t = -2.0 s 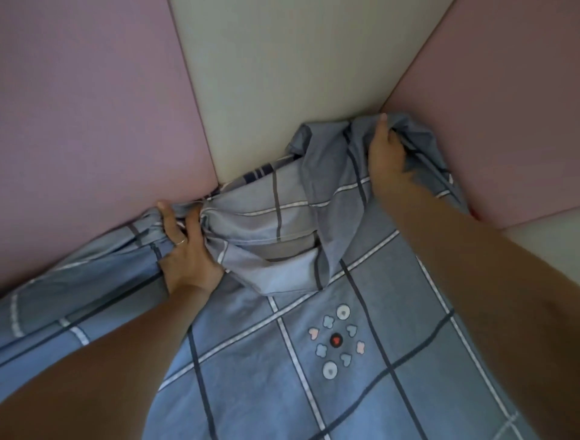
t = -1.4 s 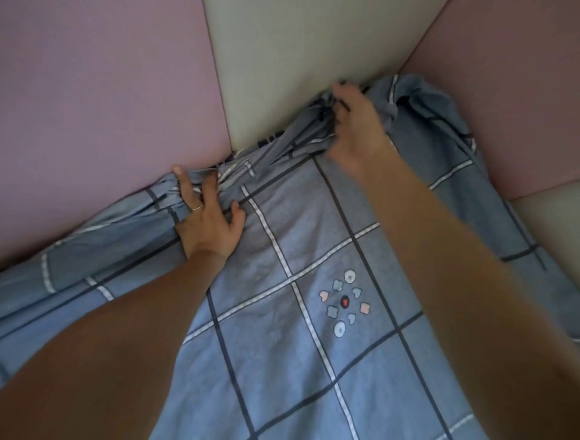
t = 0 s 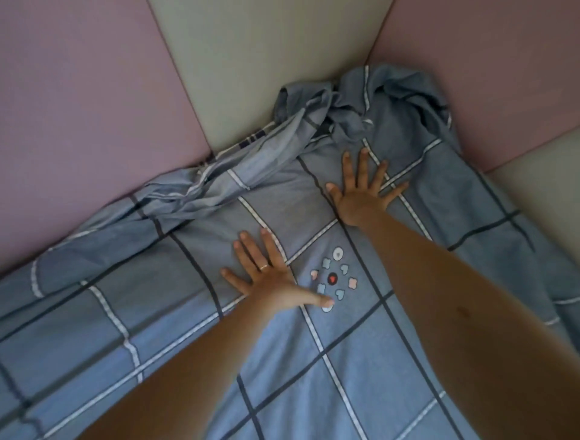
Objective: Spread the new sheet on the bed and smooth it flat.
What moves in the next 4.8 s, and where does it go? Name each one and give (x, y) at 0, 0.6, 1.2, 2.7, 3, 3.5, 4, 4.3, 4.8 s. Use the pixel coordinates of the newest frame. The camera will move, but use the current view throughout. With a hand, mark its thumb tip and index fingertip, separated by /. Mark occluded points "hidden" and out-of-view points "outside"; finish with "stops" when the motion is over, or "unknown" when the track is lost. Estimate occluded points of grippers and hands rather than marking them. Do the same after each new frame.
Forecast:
blue checked bed sheet: (304, 290) (347, 306) (362, 321) outside outside outside outside (220, 324) (294, 279)
left hand: (334, 299)/(256, 226) (346, 315)/(261, 231) (346, 324)/(265, 236) (6, 430)/outside outside outside (111, 421)/outside (220, 247)/(113, 273) (238, 247)/(129, 269)
right hand: (328, 179)/(349, 151) (333, 374)/(321, 318) (356, 439)/(325, 392) (53, 383)/(41, 330) outside outside outside (263, 252)/(246, 220) (317, 155)/(344, 150)

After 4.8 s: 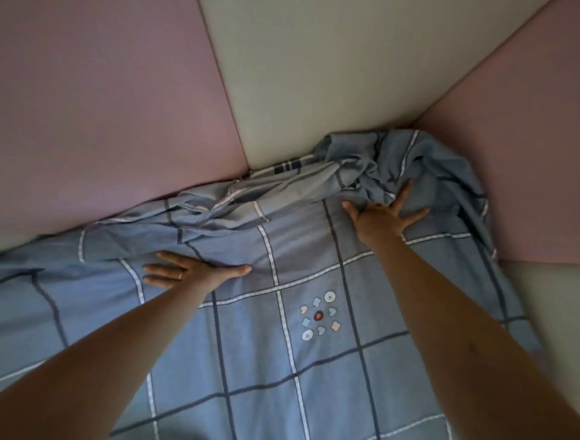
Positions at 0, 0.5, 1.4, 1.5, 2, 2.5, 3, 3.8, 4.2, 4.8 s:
blue checked bed sheet: (290, 304) (291, 307) (286, 287) (285, 297) (298, 295) (312, 258) (313, 265) (312, 265) (306, 265) (319, 309)
left hand: (250, 262)/(158, 255) (253, 249)/(174, 253) (244, 267)/(177, 251) (239, 264)/(174, 250) (285, 267)/(274, 231) (273, 189)/(274, 163) (302, 187)/(291, 160) (321, 206)/(283, 173) (312, 200)/(283, 173) (347, 295)/(324, 273)
right hand: (343, 198)/(372, 194) (291, 299)/(297, 233) (328, 199)/(352, 146) (338, 203)/(354, 164) (414, 232)/(428, 195) (394, 150)/(396, 159) (402, 145)/(437, 123) (362, 168)/(375, 135) (332, 175)/(362, 146) (371, 186)/(389, 151)

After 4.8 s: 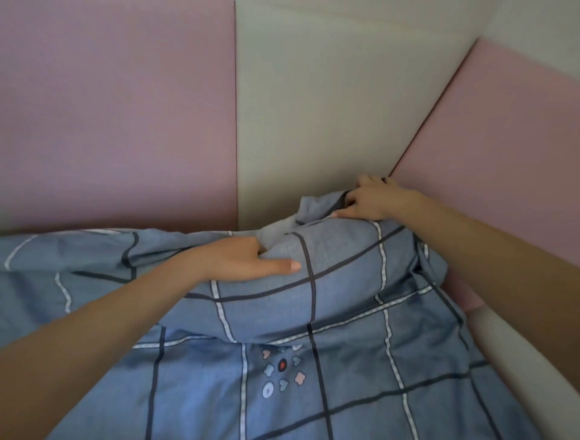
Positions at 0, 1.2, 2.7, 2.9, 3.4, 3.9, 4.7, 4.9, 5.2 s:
blue checked bed sheet: (281, 327) (316, 358) (335, 398) (331, 395) (310, 387) (294, 311) (289, 328) (289, 325) (270, 313)
left hand: (304, 265)/(287, 269) (310, 242)/(294, 200) (362, 318)/(348, 295) (361, 317)/(348, 296) (362, 299)/(352, 284) (287, 239)/(273, 245) (259, 286)/(228, 228) (262, 289)/(230, 229) (242, 272)/(219, 231)
right hand: (329, 214)/(344, 203) (426, 264)/(433, 285) (460, 233)/(476, 231) (468, 247)/(445, 250) (375, 348)/(358, 265) (346, 219)/(365, 218) (343, 206)/(364, 211) (344, 209)/(364, 215) (346, 215)/(364, 214)

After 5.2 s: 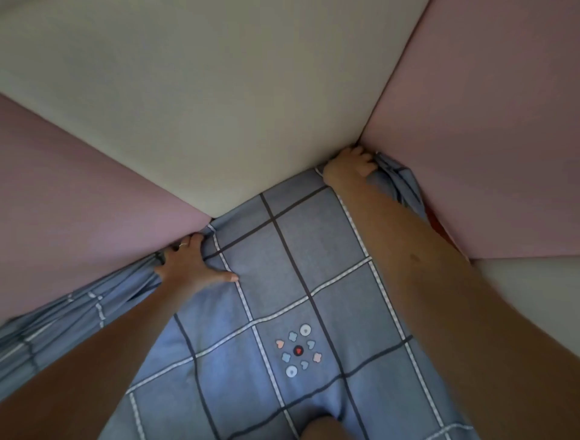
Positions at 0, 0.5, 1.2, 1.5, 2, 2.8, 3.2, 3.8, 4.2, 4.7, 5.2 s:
blue checked bed sheet: (276, 308) (208, 370) (120, 403) (115, 405) (104, 413) (98, 436) (96, 439) (110, 431) (127, 422) (103, 427) outside
left hand: (237, 279)/(199, 235) (163, 354)/(159, 306) (42, 351)/(22, 323) (38, 327)/(46, 325) (35, 356)/(30, 325) (53, 361)/(50, 360) (41, 365)/(29, 343) (85, 355)/(72, 329) (81, 316)/(75, 307) (59, 316)/(62, 314) (31, 403)/(32, 417)
right hand: (331, 166)/(354, 153) (225, 333)/(224, 269) (160, 284)/(172, 263) (88, 302)/(101, 281) (110, 311)/(104, 305) (78, 309)/(78, 297) (88, 304)/(95, 296) (104, 332)/(117, 300) (87, 325)/(118, 286) (54, 357)/(94, 307) (64, 370)/(120, 336)

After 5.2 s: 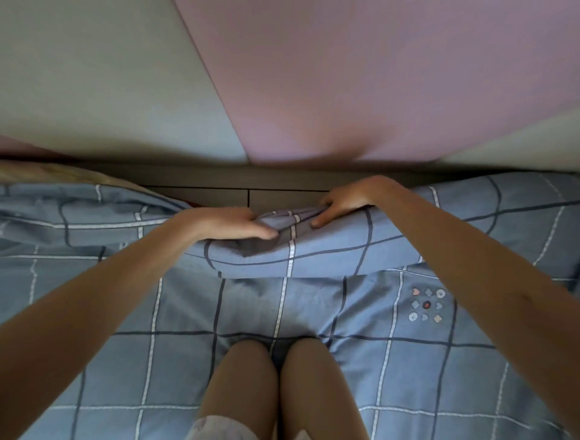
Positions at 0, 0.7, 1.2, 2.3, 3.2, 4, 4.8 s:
blue checked bed sheet: (290, 304) (295, 300) (298, 296) (302, 272) (366, 283) (376, 279) (186, 287)
left hand: (276, 238)/(263, 247) (288, 243)/(293, 235) (288, 218)/(270, 225) (225, 173)/(200, 167) (324, 226)/(329, 171) (340, 254)/(339, 188) (135, 292)/(96, 249)
right hand: (307, 228)/(319, 222) (291, 228)/(300, 220) (338, 229)/(363, 235) (339, 199)/(358, 175) (472, 205)/(473, 181) (498, 196)/(545, 184) (136, 310)/(123, 267)

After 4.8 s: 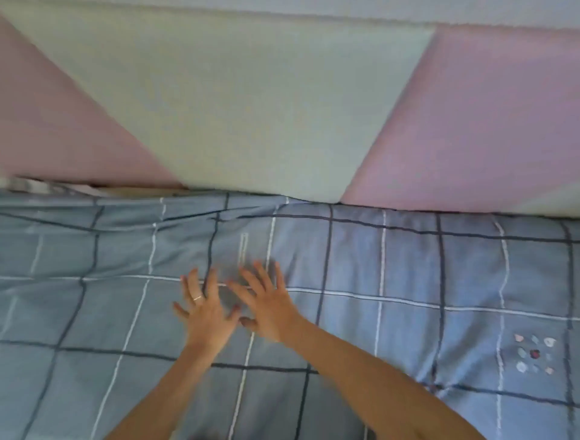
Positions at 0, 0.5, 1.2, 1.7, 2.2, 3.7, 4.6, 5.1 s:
blue checked bed sheet: (290, 313) (54, 319) (13, 311) (9, 297) (35, 318) (132, 304) (125, 294) (154, 299)
left hand: (242, 314)/(218, 268) (73, 304)/outside (66, 305)/outside (63, 303)/outside (75, 306)/outside (94, 199)/(107, 190) (112, 229)/(105, 182) (155, 222)/(147, 205)
right hand: (243, 332)/(235, 288) (100, 291)/(91, 230) (74, 223)/(86, 220) (83, 198)/(82, 170) (105, 237)/(108, 226) (169, 201)/(177, 191) (175, 223)/(176, 189) (197, 222)/(219, 203)

